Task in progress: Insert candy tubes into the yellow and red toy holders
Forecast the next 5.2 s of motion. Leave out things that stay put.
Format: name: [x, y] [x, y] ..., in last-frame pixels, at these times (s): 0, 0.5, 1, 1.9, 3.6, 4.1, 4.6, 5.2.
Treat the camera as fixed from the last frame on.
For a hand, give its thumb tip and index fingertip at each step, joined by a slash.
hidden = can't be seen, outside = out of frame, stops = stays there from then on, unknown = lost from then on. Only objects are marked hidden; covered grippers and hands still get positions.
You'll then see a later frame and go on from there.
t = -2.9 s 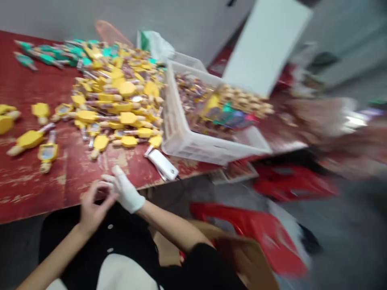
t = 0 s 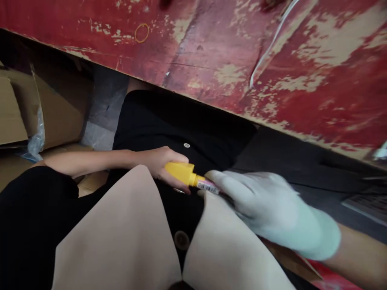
yellow toy holder: [180, 172] [186, 144] hidden hidden hidden hidden hidden hidden
clear candy tube: [207, 185] [208, 157] hidden hidden hidden hidden hidden hidden
yellow toy holder: outside outside outside outside outside [272, 24] [196, 148] [190, 170]
left hand: [188, 197]/[176, 177] [188, 164]/[174, 145] outside outside outside [328, 21]/[268, 36] [221, 168]/[198, 153] [203, 190]/[184, 175]
right hand: [208, 190]/[206, 188] [198, 156]/[202, 158] unknown

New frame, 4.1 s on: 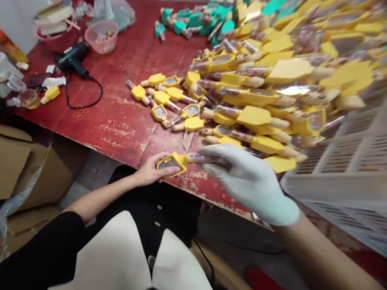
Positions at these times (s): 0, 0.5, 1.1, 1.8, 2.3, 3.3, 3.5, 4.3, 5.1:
yellow toy holder: [171, 165] [153, 207] [156, 224] [157, 230] [160, 222] [148, 107] [150, 105] hidden hidden
clear candy tube: hidden hidden [173, 228] hidden hidden [151, 91] [152, 90] hidden hidden
thin white strip: [184, 154] [184, 154] [184, 154] [184, 154] [184, 154] [183, 150] [181, 179] hidden hidden
pile of yellow candy toys: [266, 97] [266, 97] [266, 97] [266, 97] [266, 97] [266, 97] [266, 97] [264, 76] [272, 46]
left hand: [181, 170]/[177, 164] [168, 221]/[161, 214] [168, 245]/[157, 235] [165, 252]/[157, 239] [169, 243]/[156, 223] [152, 123]/[144, 108] [166, 151]/[172, 142] [174, 126]/[165, 98] [182, 85]/[171, 67]

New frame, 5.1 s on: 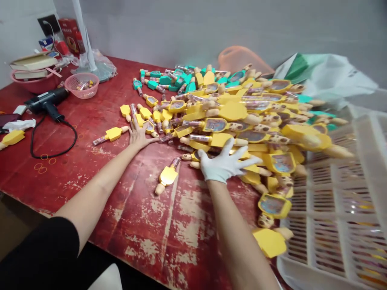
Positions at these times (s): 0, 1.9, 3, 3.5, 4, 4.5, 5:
pile of yellow candy toys: [233, 125] [215, 113] stops
right hand: [200, 149]/[229, 143] outside unknown

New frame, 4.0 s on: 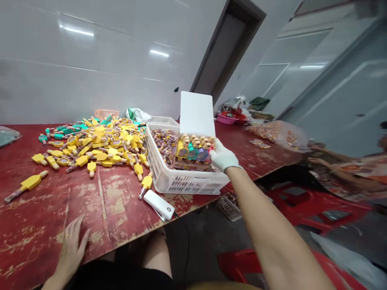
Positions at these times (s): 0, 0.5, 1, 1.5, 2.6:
left hand: [87, 229]/[87, 215] [86, 238]/[90, 227] [83, 241]/[91, 232] [83, 243]/[93, 233] [89, 239]/[91, 227]
right hand: [211, 152]/[214, 145] [208, 150]/[207, 141] [208, 148]/[210, 146] [209, 149]/[211, 147] [205, 145]/[206, 142]

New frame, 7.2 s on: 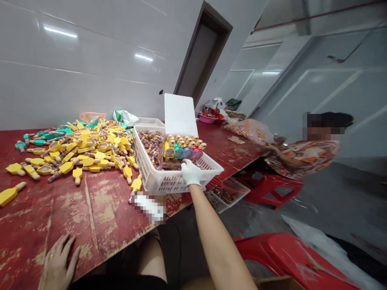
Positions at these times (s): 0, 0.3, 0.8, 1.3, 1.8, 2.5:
right hand: [180, 162]/[184, 162] [182, 162]/[185, 162] [184, 162]/[184, 161] [184, 161]/[183, 163] [184, 162]/[183, 165] [187, 156]/[192, 153]

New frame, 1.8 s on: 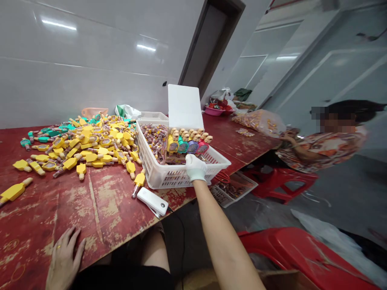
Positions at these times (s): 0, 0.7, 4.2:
toy display box with white lid: [187, 146] [187, 145] [186, 134]
left hand: [82, 243]/[80, 230] [80, 245]/[81, 233] outside
right hand: [188, 156]/[187, 159] [191, 150]/[196, 147] [210, 288]/outside

